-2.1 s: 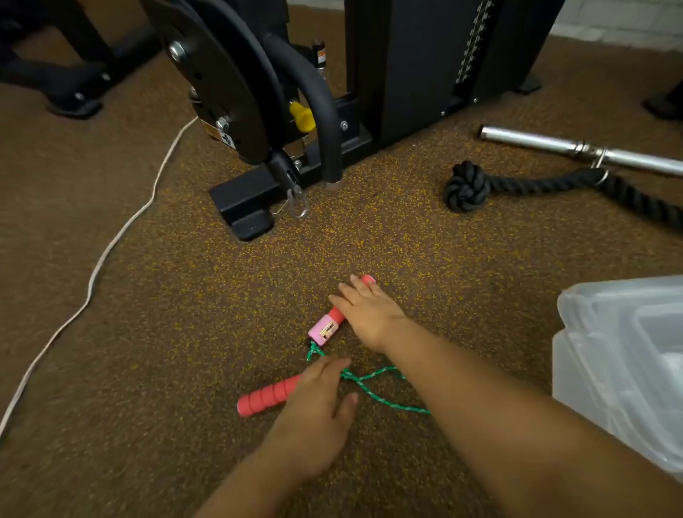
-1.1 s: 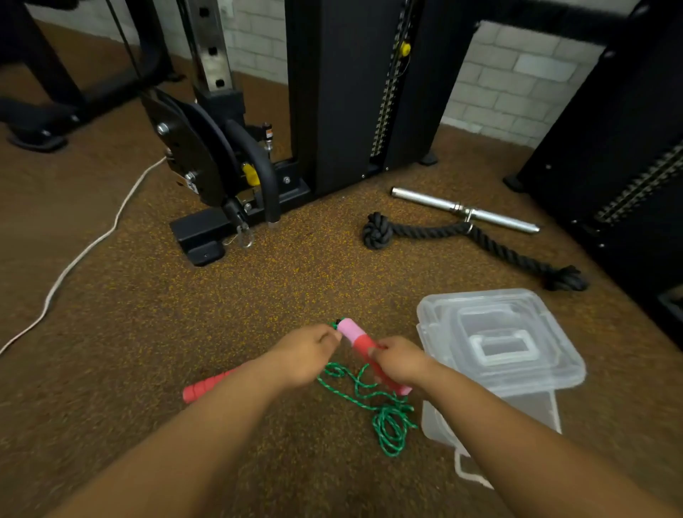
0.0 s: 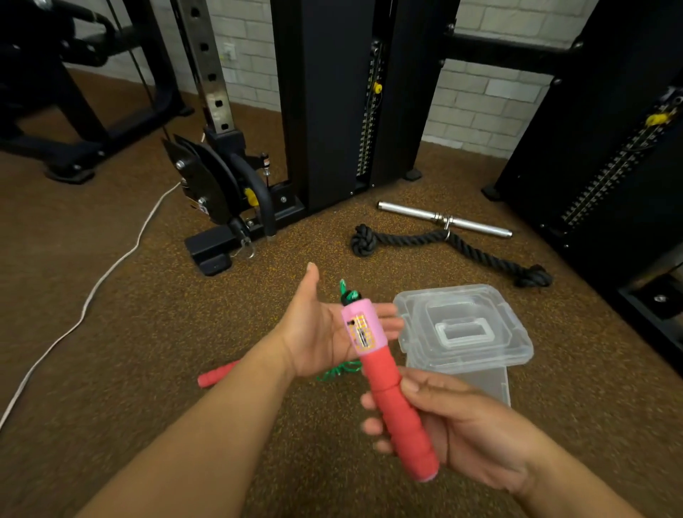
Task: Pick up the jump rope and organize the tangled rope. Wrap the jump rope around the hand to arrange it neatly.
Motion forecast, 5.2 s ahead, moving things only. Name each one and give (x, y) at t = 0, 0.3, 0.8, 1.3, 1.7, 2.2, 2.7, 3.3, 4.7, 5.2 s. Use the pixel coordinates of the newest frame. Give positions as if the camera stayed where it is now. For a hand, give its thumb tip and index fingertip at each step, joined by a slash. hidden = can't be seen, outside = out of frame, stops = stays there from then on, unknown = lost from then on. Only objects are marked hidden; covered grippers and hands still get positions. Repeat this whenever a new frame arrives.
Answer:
green jump rope with red and pink handles: (363, 342) (332, 350) (335, 359) (349, 383) (330, 407) (330, 370) (321, 391) (348, 392) (327, 355) (340, 373)
left hand: (317, 262)/(396, 318) (305, 256)/(388, 305) (353, 277)/(396, 300) (395, 312)/(435, 362) (389, 334)/(424, 393) (340, 276)/(391, 306) (364, 301)/(387, 358) (404, 330)/(406, 388) (312, 254)/(386, 331) (341, 267)/(398, 376)
right hand: (399, 395)/(363, 384) (390, 422)/(363, 408) (382, 419)/(367, 402) (404, 352)/(383, 312) (380, 346)/(377, 362) (371, 391)/(388, 409) (344, 385)/(348, 404) (390, 312)/(391, 343) (396, 320)/(394, 347) (395, 309)/(393, 327)

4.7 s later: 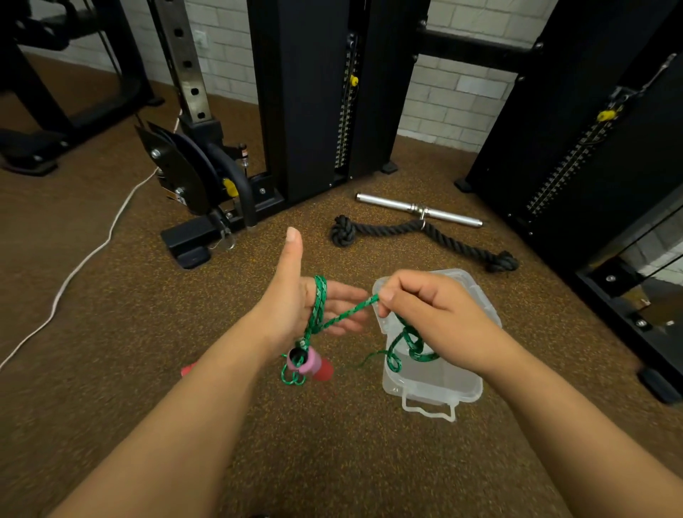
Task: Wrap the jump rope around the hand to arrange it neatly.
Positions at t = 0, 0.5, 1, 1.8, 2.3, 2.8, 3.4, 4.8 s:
green jump rope with red and pink handles: (316, 320) (328, 335) (321, 333) (336, 332) (324, 365) (313, 355) (320, 361) (352, 316)
left hand: (298, 233)/(368, 306) (325, 244)/(380, 344) (350, 277)/(374, 317) (358, 262)/(381, 330) (387, 282)/(361, 330) (350, 250)/(324, 290) (368, 266)/(338, 303) (316, 219)/(343, 303)
right hand: (377, 290)/(376, 315) (376, 279)/(375, 297) (372, 308)/(359, 316) (361, 317)/(380, 335) (396, 256)/(370, 286) (393, 298)/(391, 317) (364, 313)/(350, 265) (372, 277)/(334, 307)

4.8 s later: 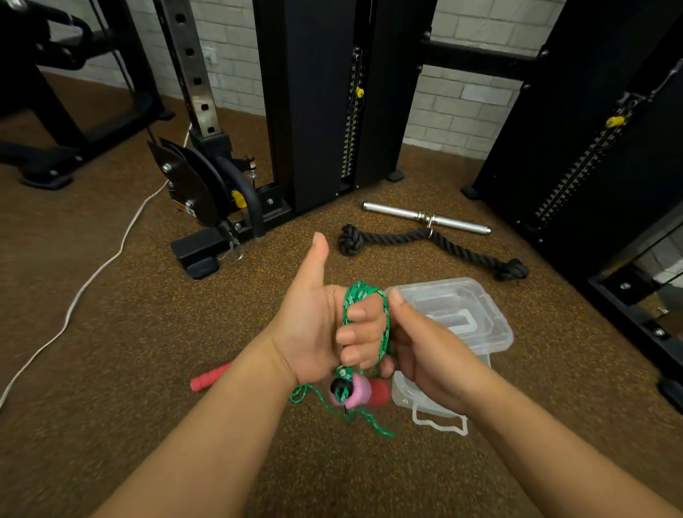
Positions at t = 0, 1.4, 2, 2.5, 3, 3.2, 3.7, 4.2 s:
green jump rope with red and pink handles: (363, 331) (364, 317) (364, 308) (333, 284) (354, 323) (385, 328) (357, 307) (319, 284)
left hand: (325, 234)/(354, 318) (372, 267)/(386, 288) (379, 262)/(401, 278) (313, 239)/(333, 229) (371, 285)/(394, 290) (411, 348)/(422, 338) (376, 290)/(397, 300) (304, 240)/(326, 241)
right hand: (382, 291)/(344, 321) (393, 308)/(379, 316) (386, 293)/(373, 305) (366, 339)/(356, 347) (399, 281)/(389, 282) (404, 272)/(392, 266) (400, 287)/(393, 302) (426, 272)/(400, 311)

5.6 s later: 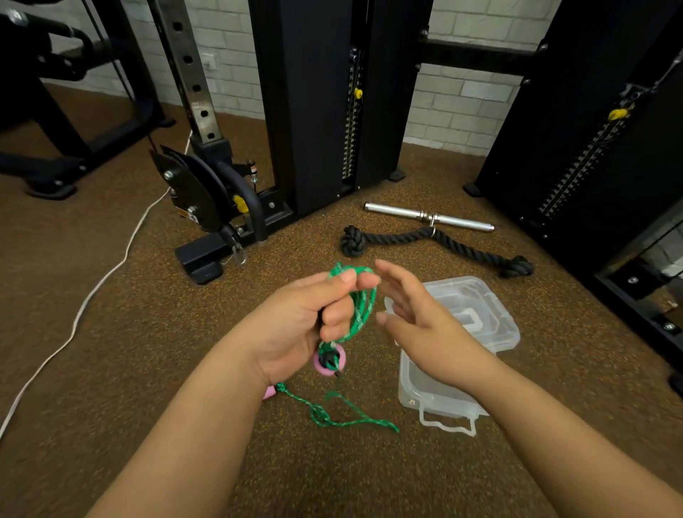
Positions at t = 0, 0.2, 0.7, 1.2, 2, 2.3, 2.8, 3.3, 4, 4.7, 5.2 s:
green jump rope with red and pink handles: (357, 315) (368, 328) (363, 325) (322, 303) (349, 296) (321, 288) (356, 319) (338, 282) (348, 312) (359, 317) (334, 298)
left hand: (354, 274)/(380, 285) (370, 293)/(395, 310) (366, 287)/(386, 303) (324, 261)/(360, 282) (328, 249)/(346, 266) (303, 242)/(345, 247) (381, 304)/(373, 339) (342, 282)/(354, 302) (346, 272)/(352, 304) (347, 271)/(366, 294) (327, 256)/(382, 287)
right hand: (373, 314)/(369, 260) (371, 306)/(348, 291) (370, 305)/(349, 314) (339, 331)/(341, 354) (381, 301)/(365, 316) (343, 348)/(350, 372) (389, 276)/(395, 316) (395, 313)/(386, 333) (420, 283)/(416, 286) (398, 292)/(389, 310) (345, 340)/(351, 360)

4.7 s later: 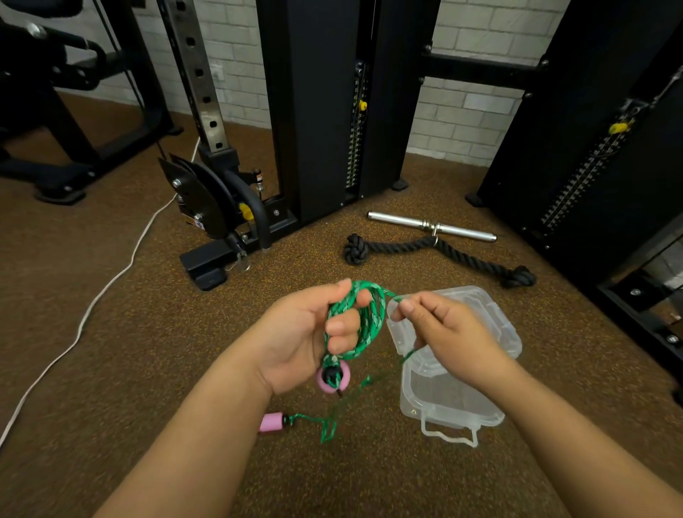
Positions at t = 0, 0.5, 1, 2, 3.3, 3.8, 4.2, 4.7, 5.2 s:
green jump rope with red and pink handles: (363, 326) (339, 307) (366, 336) (314, 296) (333, 306) (372, 341) (330, 295) (342, 306) (353, 328)
left hand: (352, 281)/(370, 303) (333, 266)/(386, 297) (390, 343)/(389, 364) (293, 254)/(308, 267) (325, 260)/(371, 303) (385, 323)/(407, 344) (320, 247)/(363, 255) (339, 258)/(377, 302) (368, 281)/(364, 356)
right hand: (401, 302)/(393, 319) (350, 348)/(355, 368) (399, 288)/(406, 307) (409, 317)/(399, 314) (361, 319)/(354, 347) (401, 286)/(396, 312) (386, 314)/(377, 342) (363, 339)/(359, 367) (385, 293)/(377, 316)

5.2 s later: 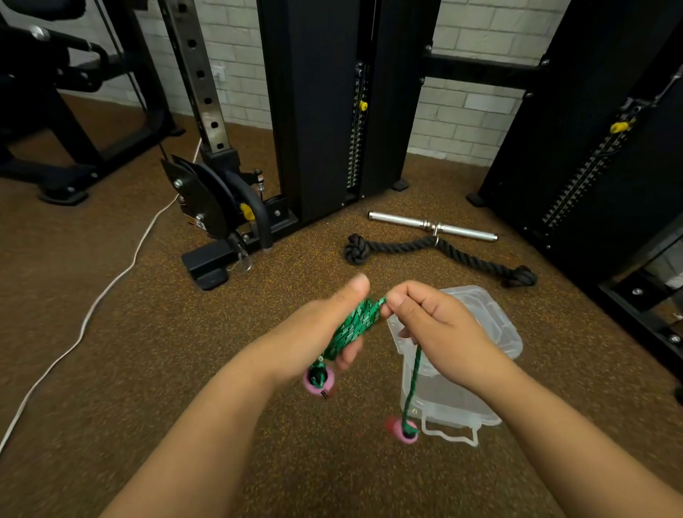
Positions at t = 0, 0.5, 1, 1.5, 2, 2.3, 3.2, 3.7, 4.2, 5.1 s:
green jump rope with red and pink handles: (352, 326) (363, 325) (319, 283) (349, 315) (363, 308) (344, 295) (371, 320) (386, 306) (396, 310) (418, 302)
left hand: (367, 279)/(363, 354) (366, 290)/(378, 313) (282, 238)/(346, 243) (346, 267)/(369, 333) (354, 278)/(381, 291) (322, 249)/(345, 265) (378, 347)/(390, 317) (371, 312)/(380, 300) (391, 320)/(402, 322) (440, 307)/(444, 321)
right hand: (384, 291)/(376, 314) (392, 297)/(382, 312) (362, 335)/(355, 363) (385, 293)/(376, 317) (407, 277)/(402, 305) (383, 309)/(363, 312) (379, 332)/(356, 306) (396, 309)/(382, 301) (408, 317)/(379, 279) (430, 292)/(402, 269)

